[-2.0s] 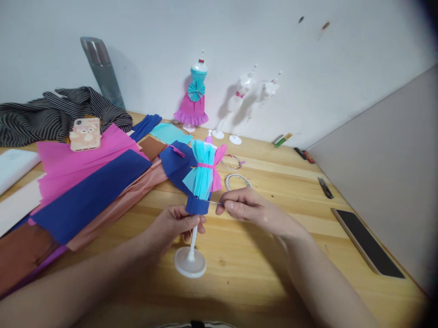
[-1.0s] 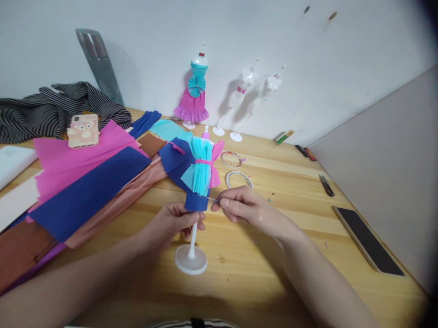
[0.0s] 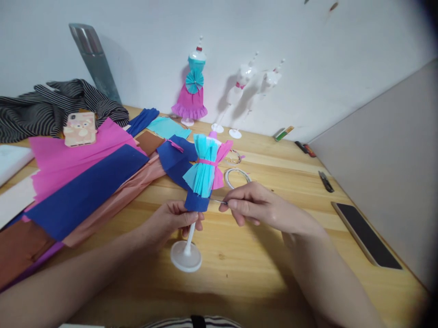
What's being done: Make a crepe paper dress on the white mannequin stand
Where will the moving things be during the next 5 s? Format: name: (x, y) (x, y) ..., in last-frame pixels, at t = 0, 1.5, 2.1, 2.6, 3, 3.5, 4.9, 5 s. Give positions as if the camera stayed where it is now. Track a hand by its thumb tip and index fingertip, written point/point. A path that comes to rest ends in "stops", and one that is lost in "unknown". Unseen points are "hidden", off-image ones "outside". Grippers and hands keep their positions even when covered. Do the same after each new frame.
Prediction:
small dark thread snips: (223, 202) (219, 203) (216, 201) (220, 201) (219, 201) stops
right hand: (224, 206)/(225, 218) (218, 204)/(223, 219) (218, 197)/(220, 217) stops

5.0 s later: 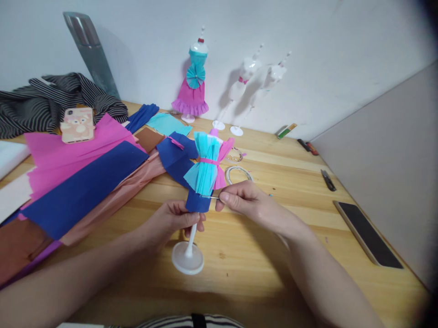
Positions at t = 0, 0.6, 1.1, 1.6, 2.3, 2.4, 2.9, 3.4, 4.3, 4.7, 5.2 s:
white mannequin stand with turquoise, pink and navy crepe dress: (202, 185) (202, 185) (196, 180) (193, 176) (192, 175) (193, 175) (196, 178) (196, 180) (198, 182) stops
small dark thread snips: (218, 198) (217, 198) (233, 199) (230, 187) (229, 194) (235, 190) (224, 196) (221, 192) (216, 194) stops
left hand: (204, 215)/(202, 222) (204, 216)/(202, 223) (201, 209)/(199, 215) (198, 205)/(198, 211) (198, 206)/(198, 211) (199, 207)/(199, 213) (200, 209)/(200, 216) (200, 211)/(201, 217) (202, 211)/(201, 218) stops
right hand: (218, 195)/(223, 213) (216, 196)/(224, 215) (227, 208)/(236, 216) (226, 192)/(228, 190) (222, 200)/(234, 210) (223, 193)/(228, 205) (220, 202)/(219, 199) (224, 193)/(212, 197) (217, 194)/(234, 212) (215, 195)/(214, 208) (215, 196)/(221, 213)

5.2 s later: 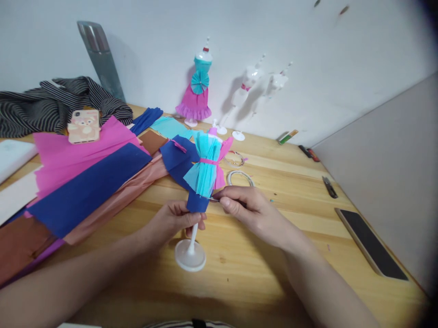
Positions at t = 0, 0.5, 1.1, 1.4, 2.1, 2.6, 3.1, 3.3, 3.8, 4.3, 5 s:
small dark thread snips: (217, 199) (218, 199) (218, 200) (222, 203) (218, 200) (217, 199) (223, 210) (231, 201) (224, 201) (220, 201) (219, 203)
right hand: (218, 199)/(223, 217) (219, 198)/(234, 217) (219, 198)/(230, 217) (221, 200)/(239, 219) (220, 199)/(238, 218) (218, 198)/(229, 218) (219, 206)/(239, 225) (227, 203)/(234, 217) (224, 201)/(223, 215) (220, 199)/(227, 216) (219, 202)/(234, 220)

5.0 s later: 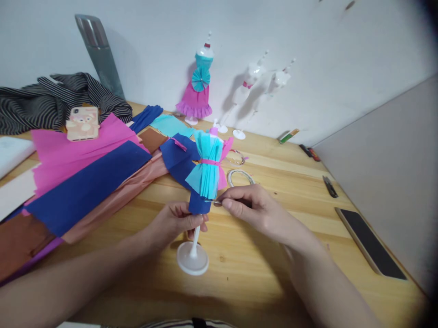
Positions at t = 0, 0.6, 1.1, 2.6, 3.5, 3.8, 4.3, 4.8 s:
white mannequin stand with turquoise, pink and navy crepe dress: (204, 187) (204, 186) (204, 186) (205, 189) (203, 187) (199, 197) stops
small dark thread snips: (220, 202) (218, 199) (218, 199) (219, 201) (231, 216) (226, 220) (219, 198) (215, 196)
left hand: (208, 219)/(205, 222) (208, 219)/(205, 222) (208, 219)/(204, 222) (209, 221)/(205, 224) (210, 218)/(205, 224) (211, 222)/(198, 234) (211, 220)/(197, 233) (201, 223)/(186, 236)
right hand: (220, 201)/(235, 220) (219, 197)/(240, 216) (220, 197)/(237, 216) (219, 199)/(233, 216) (227, 222)/(227, 225) (228, 229)/(223, 228) (218, 203)/(214, 193) (215, 201)/(213, 191)

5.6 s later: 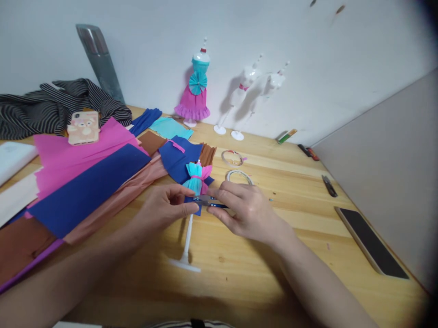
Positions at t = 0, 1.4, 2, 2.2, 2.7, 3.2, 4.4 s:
white mannequin stand with turquoise, pink and navy crepe dress: (195, 193) (189, 203) (189, 203) (189, 203) (189, 203) (189, 203) (200, 197)
small dark thread snips: (209, 201) (197, 198) (196, 198) (196, 199) (198, 226) (198, 202) (210, 195)
left hand: (199, 205)/(195, 202) (175, 178)/(168, 189) (176, 179)/(171, 191) (179, 181)/(174, 194) (174, 202)/(164, 211) (190, 229)/(168, 242) (212, 237)/(190, 251)
right hand: (209, 207)/(208, 197) (198, 203)/(200, 198) (198, 201)/(200, 199) (198, 203)/(200, 201) (200, 230)/(199, 224) (200, 205)/(202, 200) (211, 200)/(211, 189)

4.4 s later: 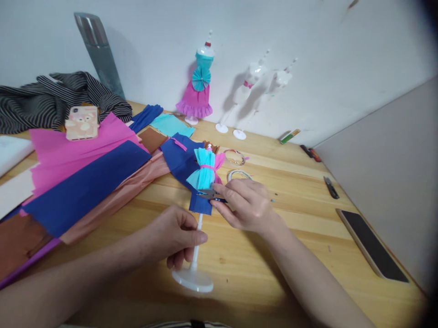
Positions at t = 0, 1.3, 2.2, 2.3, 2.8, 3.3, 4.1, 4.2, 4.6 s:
white mannequin stand with turquoise, pink and navy crepe dress: (202, 198) (200, 186) (196, 177) (196, 176) (198, 163) (219, 183) (218, 183) (218, 182) (207, 169)
small dark thread snips: (213, 195) (216, 202) (212, 203) (214, 203) (238, 187) hidden hidden hidden (210, 203)
left hand: (214, 239)/(191, 253) (207, 228)/(190, 242) (203, 217)/(190, 229) (203, 217)/(190, 229) (195, 203)/(184, 215) (199, 208)/(194, 216) (198, 209)/(192, 217) (198, 209)/(191, 217) (198, 210)/(188, 221)
right hand: (214, 201)/(213, 190) (220, 207)/(218, 194) (222, 202)/(218, 223) (218, 203)/(215, 217) (242, 182)/(225, 185) (222, 179)/(215, 191) (201, 210)/(216, 213) (199, 210)/(213, 214) (199, 211)/(197, 205)

